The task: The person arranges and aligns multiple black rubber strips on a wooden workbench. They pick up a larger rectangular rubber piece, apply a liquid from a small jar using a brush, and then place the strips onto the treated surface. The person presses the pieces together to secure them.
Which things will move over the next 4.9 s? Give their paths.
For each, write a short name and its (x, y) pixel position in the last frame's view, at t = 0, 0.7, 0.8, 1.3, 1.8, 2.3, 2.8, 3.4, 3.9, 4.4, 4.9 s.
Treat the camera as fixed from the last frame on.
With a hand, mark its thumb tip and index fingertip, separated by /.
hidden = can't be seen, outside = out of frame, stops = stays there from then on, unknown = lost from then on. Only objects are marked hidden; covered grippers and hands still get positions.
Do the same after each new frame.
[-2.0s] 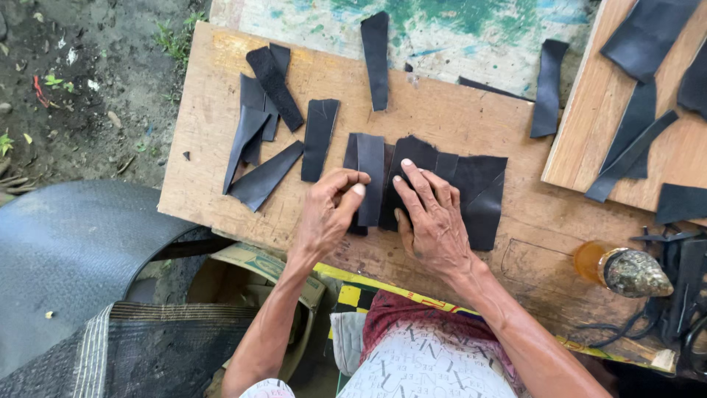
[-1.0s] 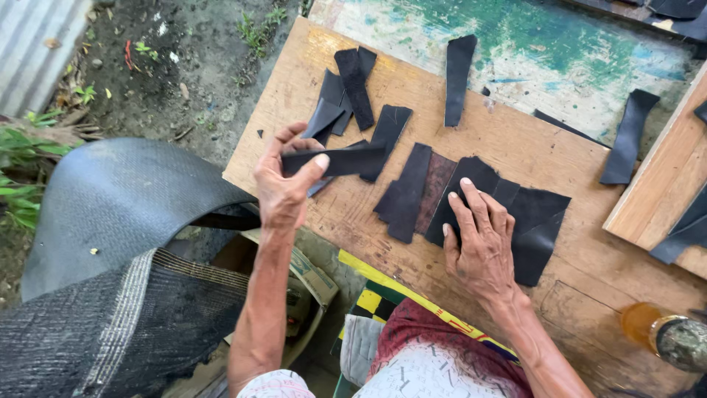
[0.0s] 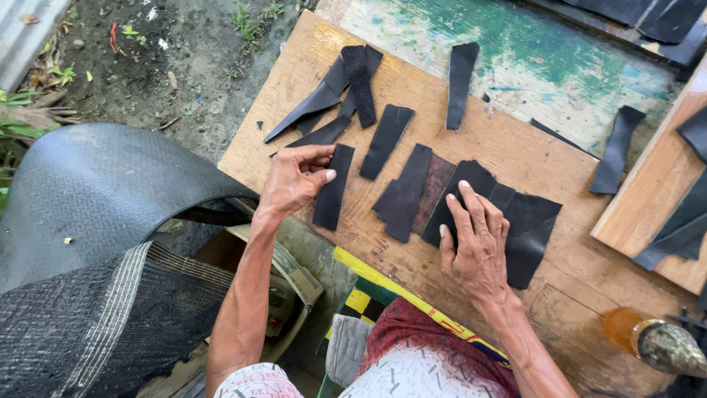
pointed tapered black rubber strip: (307, 108) (276, 82) (298, 102) (337, 121) (425, 250) (465, 284) (456, 298) (462, 277) (458, 213) (436, 190) (441, 189)
left hand: (334, 175)/(336, 149) (294, 100)/(290, 92) (295, 103)/(309, 82) (329, 120)/(346, 112) (420, 251)/(433, 239) (449, 265)/(477, 281) (460, 288)/(473, 292) (438, 283)/(445, 266) (436, 232)/(436, 228) (419, 205)/(416, 195) (427, 207)/(423, 195)
right hand: (446, 229)/(451, 198) (448, 230)/(453, 197) (447, 229)/(452, 197) (446, 226)/(451, 193) (479, 238)/(480, 213) (492, 272)/(480, 260) (487, 280)/(474, 273) (485, 286)/(483, 280) (489, 217)/(482, 195) (469, 207)/(472, 184) (458, 216)/(460, 188)

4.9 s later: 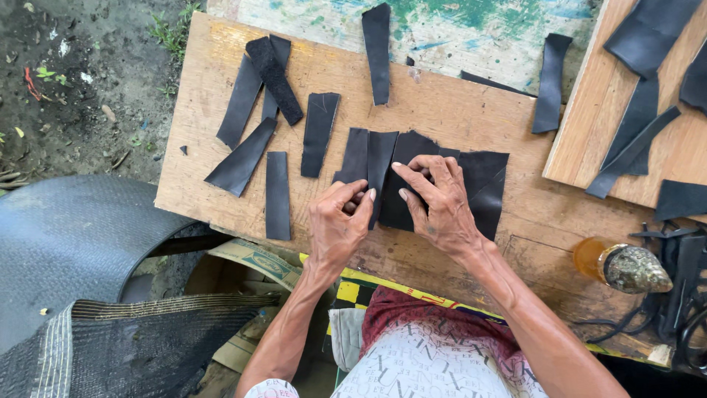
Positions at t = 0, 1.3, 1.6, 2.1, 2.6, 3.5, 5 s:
pointed tapered black rubber strip: (379, 171) (372, 210) (384, 202) (385, 198) (385, 198) (373, 170) (383, 167)
left hand: (370, 193)/(364, 181) (361, 164)/(363, 137) (380, 147)/(368, 107) (339, 201)/(321, 177) (347, 205)/(327, 180) (362, 195)/(354, 187) (375, 132)/(376, 125)

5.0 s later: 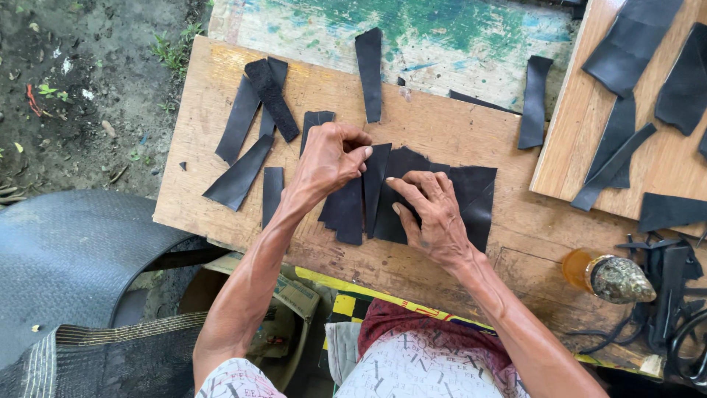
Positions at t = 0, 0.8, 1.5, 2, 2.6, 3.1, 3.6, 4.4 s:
stepped black rubber piece: (346, 208) (346, 208) (346, 208) (345, 201) (350, 198) (349, 197) (350, 192) (356, 197)
left hand: (368, 148)/(369, 142) (372, 161)/(365, 139) (362, 157)/(350, 133) (344, 224)/(323, 202) (339, 209)/(330, 202) (328, 210)/(329, 201) (329, 206)/(328, 196) (461, 303)/(448, 315)
right hand: (398, 207)/(391, 181) (401, 207)/(382, 185) (401, 214)/(382, 190) (376, 213)/(369, 168) (372, 211)/(370, 166) (371, 210)/(369, 166) (383, 199)/(379, 165) (587, 288)/(643, 257)

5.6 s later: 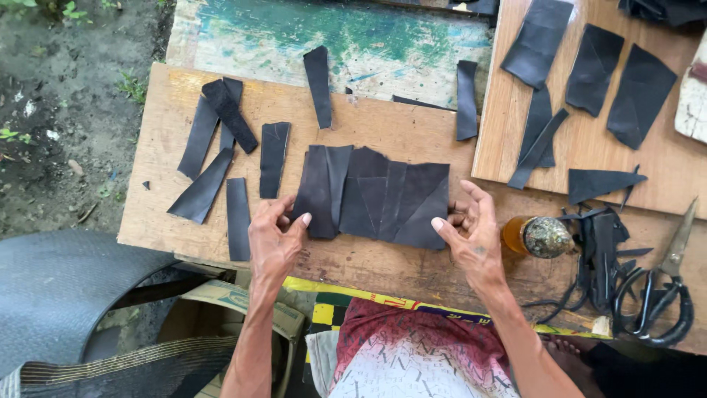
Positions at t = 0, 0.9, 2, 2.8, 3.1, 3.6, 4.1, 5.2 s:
pointed tapered black rubber strip: (337, 180) (363, 159) (358, 173) stops
stepped black rubber piece: (316, 193) (342, 172) (336, 183) stops
black rubber patchwork panel: (394, 199) (420, 199) stops
reddish-brown rectangular rubber sheet: hidden (324, 178) (314, 181) (121, 217) (255, 316) (297, 316) (313, 303) (356, 240)
left hand: (307, 219)/(293, 195) (311, 197)/(308, 189) (307, 182)/(311, 182) outside (253, 235)/(259, 221) (326, 253)/(346, 220) (341, 244)/(363, 217) (280, 199)/(261, 177)
right hand: (435, 223)/(462, 183) (334, 220)/(327, 185) (332, 218)/(325, 178) (355, 200)/(349, 164) (367, 192)/(361, 158) (409, 188)/(416, 162) (426, 254)/(451, 213) (464, 278)/(420, 261)

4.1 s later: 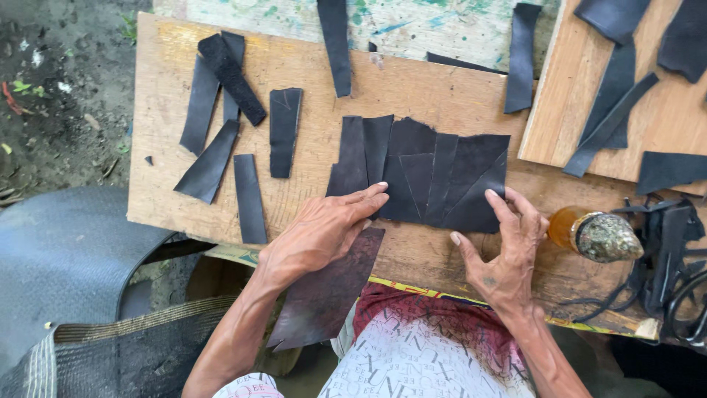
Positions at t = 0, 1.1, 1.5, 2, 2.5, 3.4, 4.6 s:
reddish-brown rectangular rubber sheet: (326, 290) (377, 230) (390, 214) (397, 177) (400, 171) (413, 176) (415, 174)
left hand: (358, 225)/(383, 196) (286, 179)/(266, 152) (328, 209)/(317, 185) (331, 169)/(327, 153) (338, 167)/(329, 156) (346, 159)/(329, 168) (351, 157)/(328, 162)
right hand: (455, 237)/(489, 193) (497, 278)/(447, 252) (468, 234)/(470, 198) (476, 192)/(492, 168) (473, 190)/(486, 168) (481, 195)/(486, 174) (484, 196)/(489, 175)

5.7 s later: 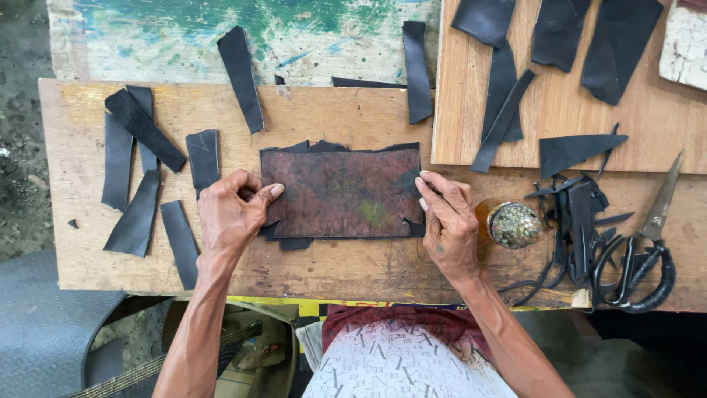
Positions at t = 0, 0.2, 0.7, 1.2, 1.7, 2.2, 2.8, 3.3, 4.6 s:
left hand: (279, 189)/(260, 193) (282, 191)/(261, 195) (282, 189)/(263, 194) (282, 191)/(260, 196) (284, 192)/(260, 200) (246, 229)/(238, 217) (266, 235)/(266, 228) (266, 240)/(265, 224) (268, 237)/(266, 217)
right hand: (425, 201)/(418, 178) (429, 201)/(419, 179) (418, 200)/(416, 178) (425, 206)/(406, 179) (338, 213)/(323, 174) (326, 209)/(303, 175) (305, 210)/(301, 177) (294, 201)/(306, 127) (299, 194)/(288, 148)

